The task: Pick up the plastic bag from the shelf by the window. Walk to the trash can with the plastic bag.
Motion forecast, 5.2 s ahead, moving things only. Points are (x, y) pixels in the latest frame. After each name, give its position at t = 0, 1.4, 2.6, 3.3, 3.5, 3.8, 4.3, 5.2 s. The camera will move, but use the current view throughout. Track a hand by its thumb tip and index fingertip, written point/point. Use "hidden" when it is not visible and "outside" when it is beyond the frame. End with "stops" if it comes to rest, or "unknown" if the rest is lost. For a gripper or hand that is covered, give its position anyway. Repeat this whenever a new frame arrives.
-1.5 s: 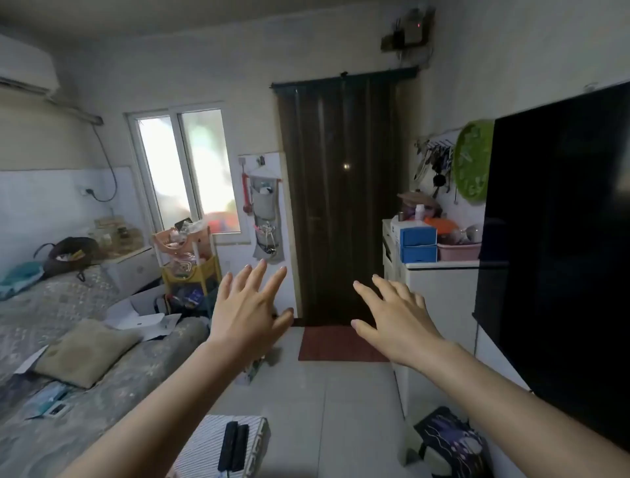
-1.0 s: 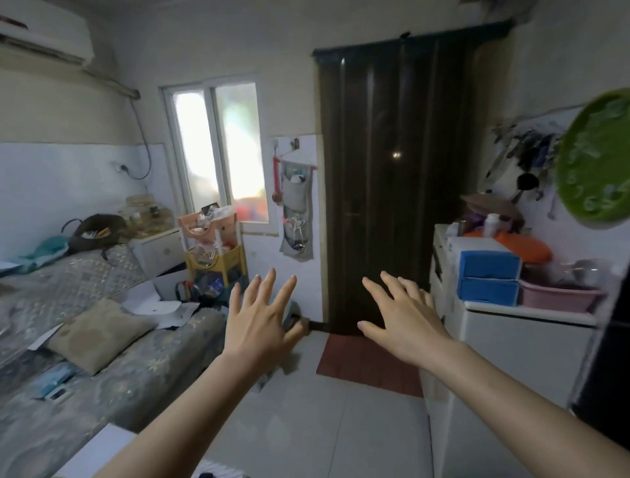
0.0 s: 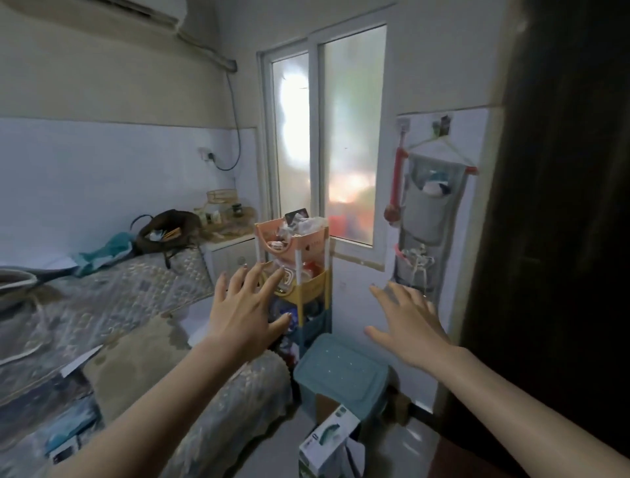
clear plastic bag: (308, 226) (308, 226) (310, 208) (394, 289) (412, 341) outside hidden hidden
left hand: (294, 308)/(283, 259) (295, 226)/(294, 214) (303, 200)/(307, 198) (389, 263)/(410, 259) (382, 315)/(445, 311) outside unknown
right hand: (362, 323)/(370, 281) (308, 225)/(311, 211) (317, 204)/(315, 198) (400, 292)/(398, 284) (419, 351)/(419, 341) outside unknown

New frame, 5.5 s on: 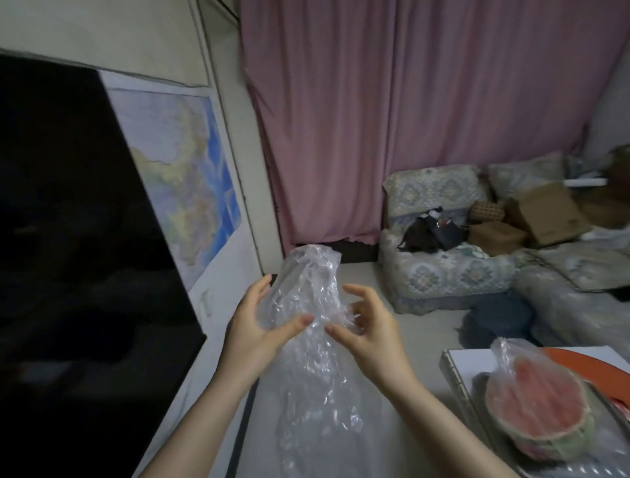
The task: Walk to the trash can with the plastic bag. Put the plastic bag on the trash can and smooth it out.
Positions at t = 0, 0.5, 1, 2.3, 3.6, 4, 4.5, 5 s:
clear plastic bag: (315, 365) (342, 241) (318, 204) (294, 205) (271, 288) (283, 304) (285, 307) (282, 311)
left hand: (311, 317)/(273, 271) (332, 213)/(327, 213) (307, 183)/(306, 183) (277, 201)/(274, 199) (270, 295)/(268, 293) (273, 307)/(271, 307) (283, 318)/(269, 319) (275, 323)/(264, 321)
right hand: (322, 327)/(338, 290) (351, 213)/(358, 194) (329, 199)/(326, 188) (283, 203)/(275, 201) (273, 282)/(275, 280) (277, 298)/(276, 297) (280, 296)/(274, 298) (283, 305)/(280, 303)

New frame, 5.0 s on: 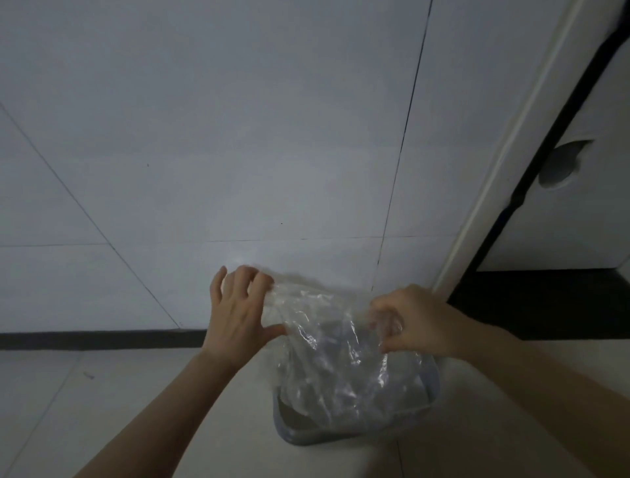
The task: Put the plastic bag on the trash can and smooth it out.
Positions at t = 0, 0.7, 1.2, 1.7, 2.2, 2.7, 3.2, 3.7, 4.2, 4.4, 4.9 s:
clear plastic bag: (346, 355) (338, 363) (345, 330) (339, 374) (341, 380) (340, 380) (343, 384) (344, 378) (346, 377) (349, 378) (357, 380)
left hand: (292, 337)/(269, 290) (276, 303)/(262, 290) (259, 305)/(247, 287) (263, 371)/(251, 344) (281, 394)/(274, 351) (322, 410)/(321, 335) (325, 397)/(333, 354) (337, 399)/(339, 365) (338, 400)/(337, 367) (343, 406)/(336, 368) (345, 409)/(338, 366)
right hand: (377, 351)/(374, 335) (385, 352)/(384, 297) (422, 279)/(426, 278) (410, 331)/(422, 326) (400, 343)/(410, 326) (375, 414)/(362, 340) (362, 396)/(354, 344) (354, 386)/(353, 365) (345, 397)/(348, 374) (347, 407)/(350, 372) (350, 394)/(354, 365)

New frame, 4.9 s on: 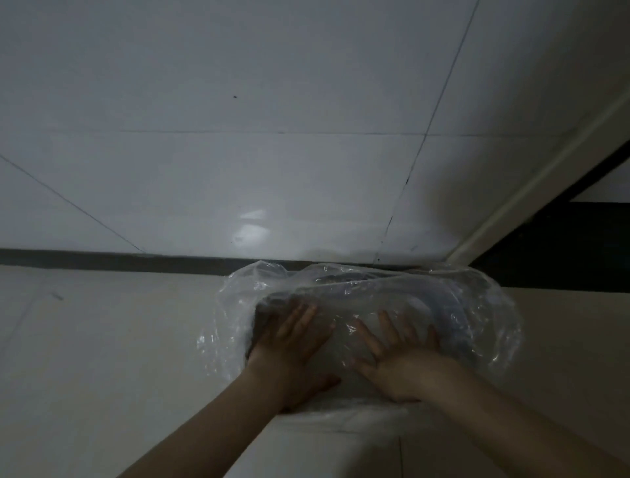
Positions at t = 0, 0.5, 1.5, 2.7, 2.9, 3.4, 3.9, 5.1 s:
clear plastic bag: (356, 340) (354, 342) (349, 375) (357, 369) (350, 376) (342, 372) (349, 372) (365, 337)
left hand: (337, 373)/(333, 316) (288, 377)/(296, 293) (278, 447)/(239, 303) (258, 341)/(246, 285) (215, 372)/(224, 350) (223, 392)/(225, 386) (228, 402)/(208, 382) (391, 409)/(384, 382)
right hand: (345, 356)/(355, 316) (393, 389)/(389, 290) (437, 414)/(476, 297) (440, 324)/(466, 266) (392, 439)/(397, 357) (386, 443)/(375, 436) (398, 459)/(392, 435) (439, 385)/(462, 379)

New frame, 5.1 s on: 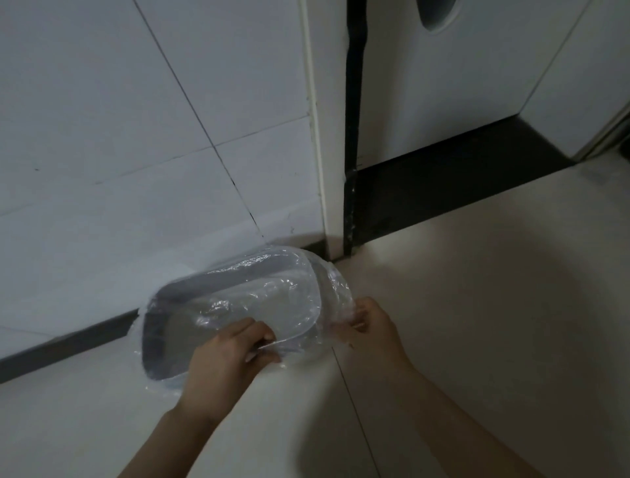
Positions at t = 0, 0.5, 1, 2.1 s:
clear plastic bag: (241, 313) (238, 317) (234, 318) (215, 341)
left hand: (286, 359)/(272, 341) (320, 326)/(309, 325) (318, 351)/(295, 321) (186, 379)/(185, 327)
right hand: (326, 326)/(342, 314) (315, 262)/(312, 267) (324, 267)/(341, 244) (239, 404)/(238, 319)

